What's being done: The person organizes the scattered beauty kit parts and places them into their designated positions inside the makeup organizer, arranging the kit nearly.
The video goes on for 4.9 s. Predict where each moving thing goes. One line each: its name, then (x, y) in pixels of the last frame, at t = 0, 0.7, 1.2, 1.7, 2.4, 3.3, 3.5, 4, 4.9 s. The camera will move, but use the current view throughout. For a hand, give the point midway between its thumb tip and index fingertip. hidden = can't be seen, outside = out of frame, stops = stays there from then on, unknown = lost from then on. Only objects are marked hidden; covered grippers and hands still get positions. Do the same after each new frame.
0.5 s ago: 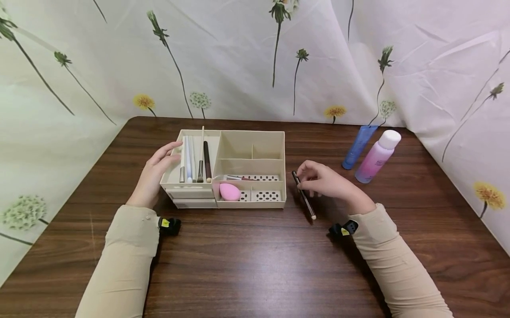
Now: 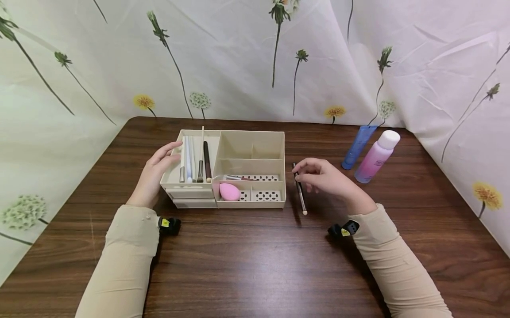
black makeup brush: (300, 189) (293, 183) (283, 171) (263, 161) (230, 157) (210, 157) (211, 158) stops
right hand: (285, 175) (280, 167) (270, 155) (251, 145) (216, 136) (196, 137) (196, 139) (196, 143) (215, 139)

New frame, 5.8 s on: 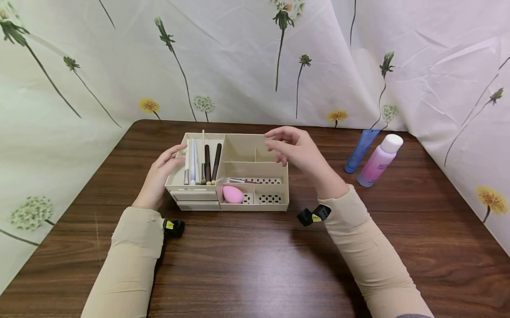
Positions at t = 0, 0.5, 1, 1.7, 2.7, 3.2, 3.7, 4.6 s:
pink bottle with white cap: (379, 161) (379, 161) (379, 161) (379, 161) (380, 160) (380, 161) (376, 161) (346, 151)
right hand: (256, 140) (288, 132) (315, 132) (357, 126) (379, 137) (371, 149) (367, 149) (337, 140)

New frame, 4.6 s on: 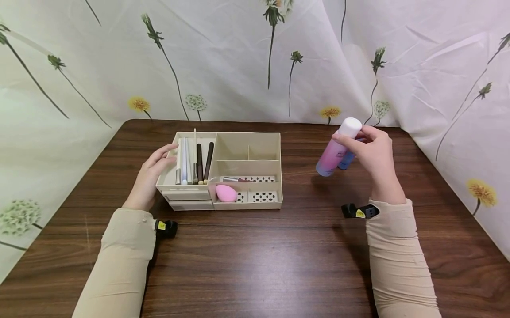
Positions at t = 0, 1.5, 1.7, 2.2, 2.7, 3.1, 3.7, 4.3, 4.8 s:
pink bottle with white cap: (338, 148) (278, 123) (271, 125) (269, 138) (267, 144) stops
right hand: (329, 136) (269, 114) (260, 117) (255, 129) (254, 136) (254, 139) (261, 136) (269, 141) (290, 131)

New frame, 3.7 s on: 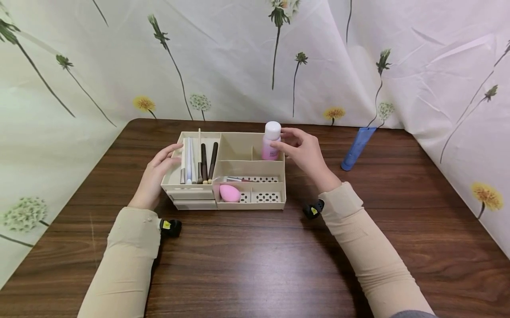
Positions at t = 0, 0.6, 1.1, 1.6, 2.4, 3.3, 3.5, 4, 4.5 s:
right hand: (265, 137) (273, 142) (294, 132) (320, 123) (350, 119) (354, 126) (354, 127) (353, 130) (350, 133)

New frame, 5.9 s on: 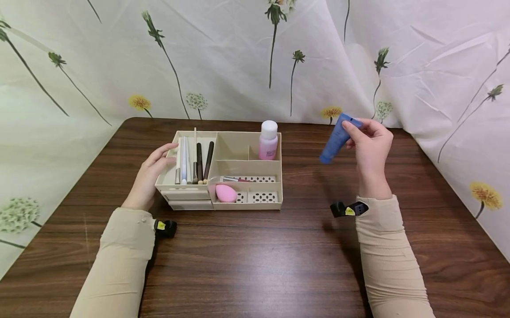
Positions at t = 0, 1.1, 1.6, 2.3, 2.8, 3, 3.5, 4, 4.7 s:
blue cosmetic tube: (338, 139) (317, 136) (303, 140) (274, 148) (255, 135) (248, 131) (238, 127) (234, 132) (231, 145)
right hand: (337, 121) (322, 122) (310, 128) (277, 138) (254, 122) (245, 115) (228, 109) (220, 114) (216, 128)

